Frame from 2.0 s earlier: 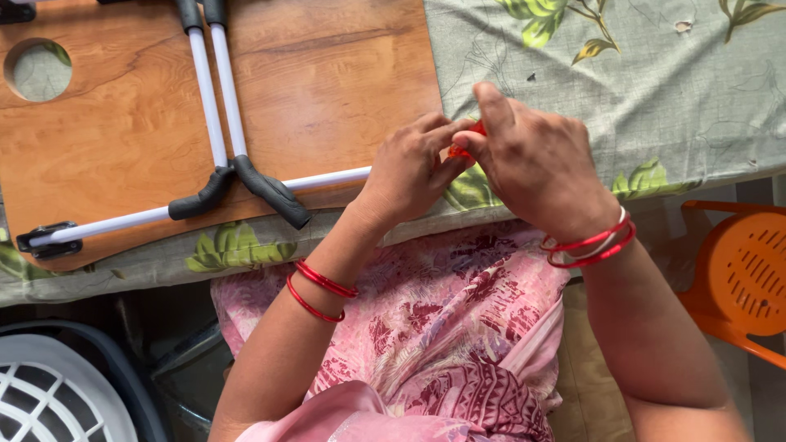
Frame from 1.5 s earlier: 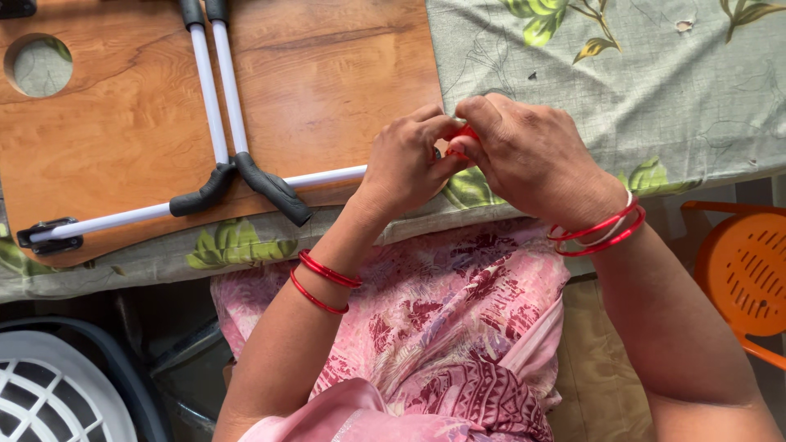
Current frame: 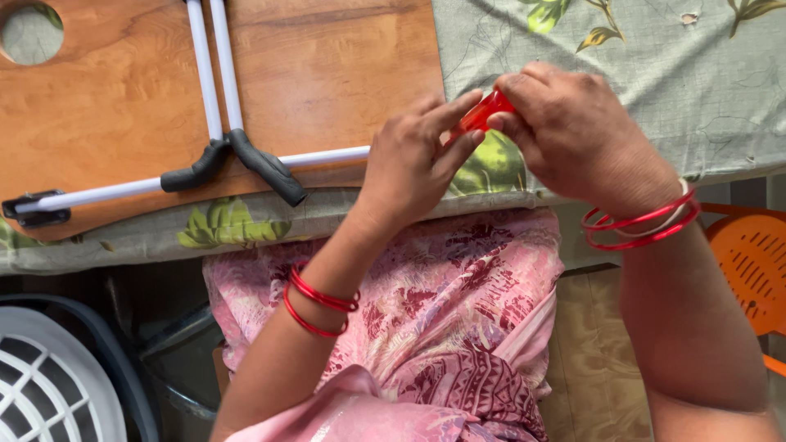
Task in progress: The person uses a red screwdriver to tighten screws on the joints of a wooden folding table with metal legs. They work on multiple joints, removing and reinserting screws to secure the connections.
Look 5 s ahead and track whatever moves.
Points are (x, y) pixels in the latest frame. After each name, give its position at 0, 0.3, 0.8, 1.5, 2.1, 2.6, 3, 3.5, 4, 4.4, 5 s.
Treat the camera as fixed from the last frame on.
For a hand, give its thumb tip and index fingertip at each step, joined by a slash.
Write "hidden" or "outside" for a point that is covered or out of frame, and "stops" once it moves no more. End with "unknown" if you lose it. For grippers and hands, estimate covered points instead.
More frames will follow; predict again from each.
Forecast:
red screwdriver: (484, 113) (480, 115) (480, 113) (461, 137) (476, 108) (488, 103) (478, 111) (488, 100) (483, 101) (483, 102) (478, 111)
left hand: (477, 135)/(477, 96) (488, 132)/(490, 92) (500, 124)/(480, 104) (394, 164)/(389, 144) (493, 103)/(488, 52) (476, 124)/(495, 46) (495, 125)/(498, 85) (491, 118)/(494, 99) (498, 121)/(480, 90) (491, 116)/(506, 63) (494, 118)/(495, 76)
right hand: (494, 118)/(505, 95) (492, 125)/(493, 97) (474, 110)/(521, 115) (452, 104)/(486, 103) (487, 100)/(492, 87) (479, 109)/(498, 90) (477, 95)/(495, 92) (505, 101)/(495, 86) (482, 105)/(498, 84) (503, 102)/(488, 85) (477, 102)/(492, 97)

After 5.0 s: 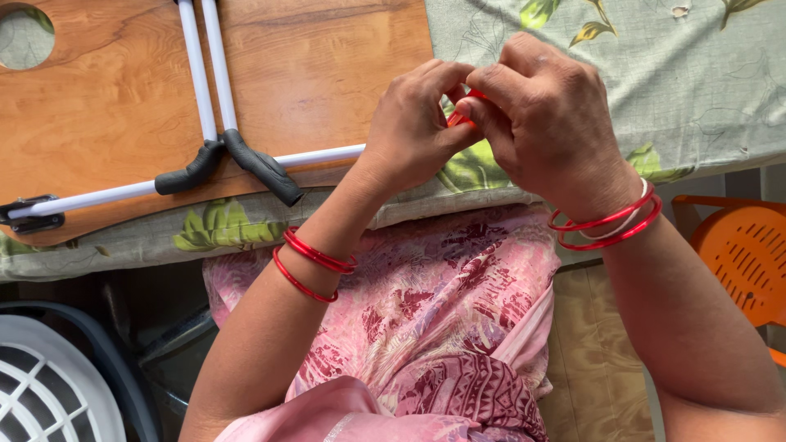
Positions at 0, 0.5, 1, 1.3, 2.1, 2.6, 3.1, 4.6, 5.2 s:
left hand: (482, 119)/(481, 76) (478, 120)/(477, 93) (487, 120)/(475, 97) (485, 130)/(482, 98) (481, 125)/(463, 93) (486, 112)/(470, 90) (483, 117)/(482, 78) (483, 117)/(477, 82) (478, 115)/(463, 91)
right hand: (463, 103)/(478, 97) (469, 116)/(466, 100) (461, 100)/(501, 89) (478, 105)/(480, 88) (469, 110)/(458, 90) (463, 97)/(482, 80) (490, 92)/(491, 84) (479, 94)/(482, 79) (466, 95)/(479, 74)

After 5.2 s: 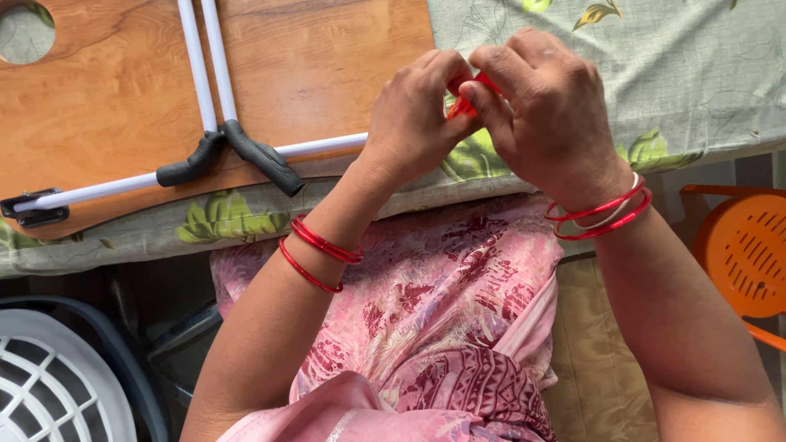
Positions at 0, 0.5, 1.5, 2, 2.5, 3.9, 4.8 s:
red screwdriver: (469, 99) (473, 87) (473, 83) (399, 66) (367, 95) (396, 101) (390, 105)
small dark screw: hidden hidden hidden (455, 117) (467, 105) (527, 88) (532, 68)
left hand: (478, 108)/(463, 84) (472, 104)/(470, 78) (477, 100)/(468, 70) (412, 66)/(402, 58) (350, 83)/(353, 89) (377, 89)/(376, 96) (366, 101)/(372, 106)
right hand: (464, 87)/(477, 66) (475, 92)/(475, 57) (478, 80)/(480, 52) (532, 64)/(522, 59) (483, 116)/(475, 109) (532, 89)/(528, 88) (497, 116)/(499, 110)

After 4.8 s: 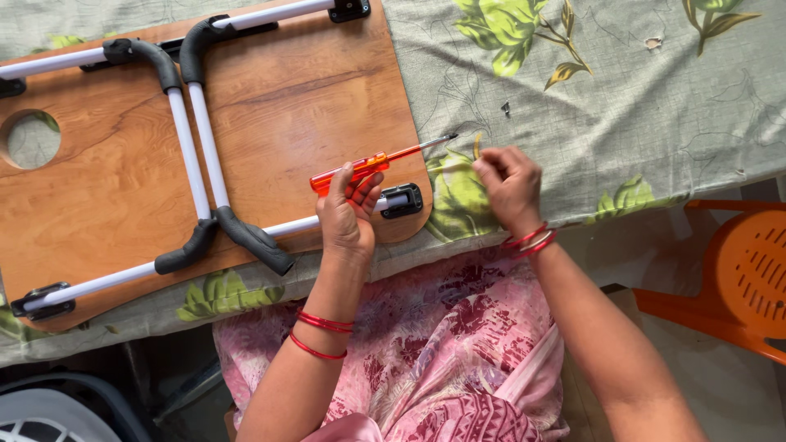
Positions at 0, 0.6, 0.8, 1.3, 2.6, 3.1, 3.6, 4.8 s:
red screwdriver: (368, 166) (305, 193) (305, 191) (332, 169) (431, 212) stops
wooden folding table with metal legs: (200, 145) (193, 150) (194, 136) (184, 121) stops
left hand: (344, 166)/(352, 167) (276, 197)/(285, 195) (275, 198)/(278, 191) (278, 197)/(314, 182) (420, 213)/(425, 201) (426, 212)/(432, 199) (426, 213)/(432, 200) (428, 207)/(433, 197)
right hand: (474, 163)/(476, 156) (409, 242)/(427, 171) (408, 215)/(432, 152) (406, 186)/(405, 177) (437, 222)/(426, 216) (438, 220)/(429, 212) (435, 225)/(430, 212) (439, 219)/(431, 208)

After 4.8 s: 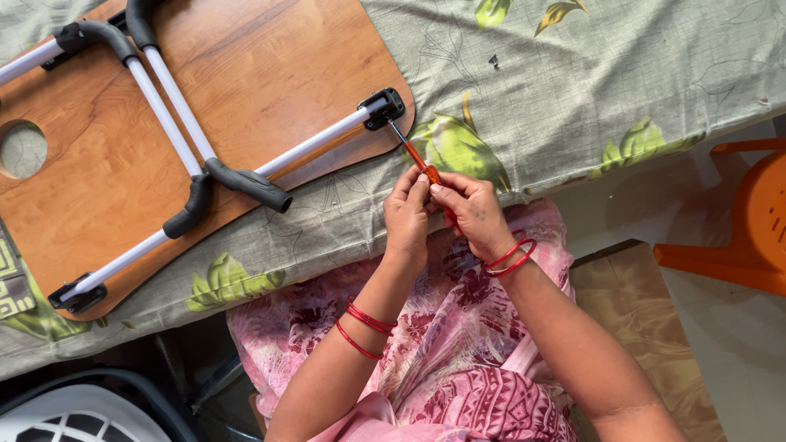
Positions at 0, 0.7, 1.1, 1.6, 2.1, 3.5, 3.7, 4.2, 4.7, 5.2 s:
red screwdriver: (432, 177) (428, 185) (427, 183) (427, 177) (426, 168) (428, 167) (431, 166) (436, 160) stops
left hand: (423, 177)/(429, 165) (428, 173)/(439, 179) (430, 177)/(436, 183) (437, 179)/(443, 186) (425, 170)/(437, 172) (450, 174)/(453, 183) (447, 170)/(458, 181) (454, 168)/(459, 183) (448, 170)/(453, 180) (453, 172)/(460, 180)
right hand: (436, 188)/(427, 177) (459, 200)/(441, 207) (449, 205)/(442, 222) (438, 206)/(441, 195) (450, 202)/(445, 191) (447, 214)/(461, 199) (463, 203)/(458, 197) (460, 203)/(465, 187) (462, 198)/(465, 184) (489, 185)/(472, 184)

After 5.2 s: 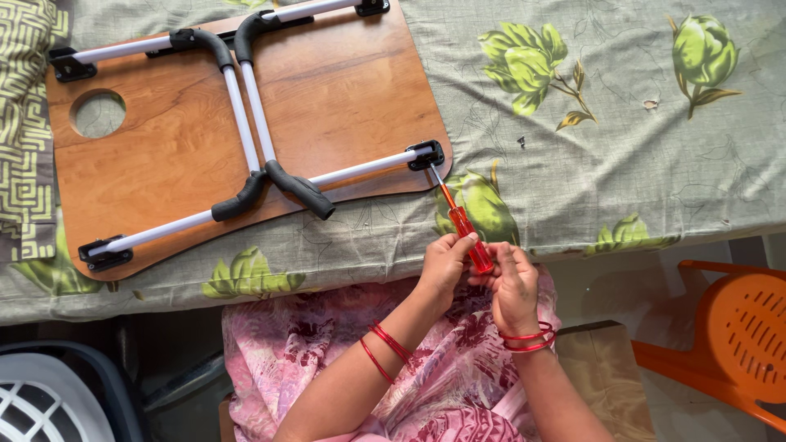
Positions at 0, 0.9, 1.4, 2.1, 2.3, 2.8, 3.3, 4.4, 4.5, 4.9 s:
right hand: (504, 248)/(488, 247) (494, 254)/(486, 246) (485, 257)/(486, 245) (496, 252)/(485, 246) (481, 260)/(488, 242) (500, 249)/(486, 245) (491, 255)/(485, 244) (505, 247)/(485, 245) (500, 249)/(482, 246) (479, 260)/(482, 244)

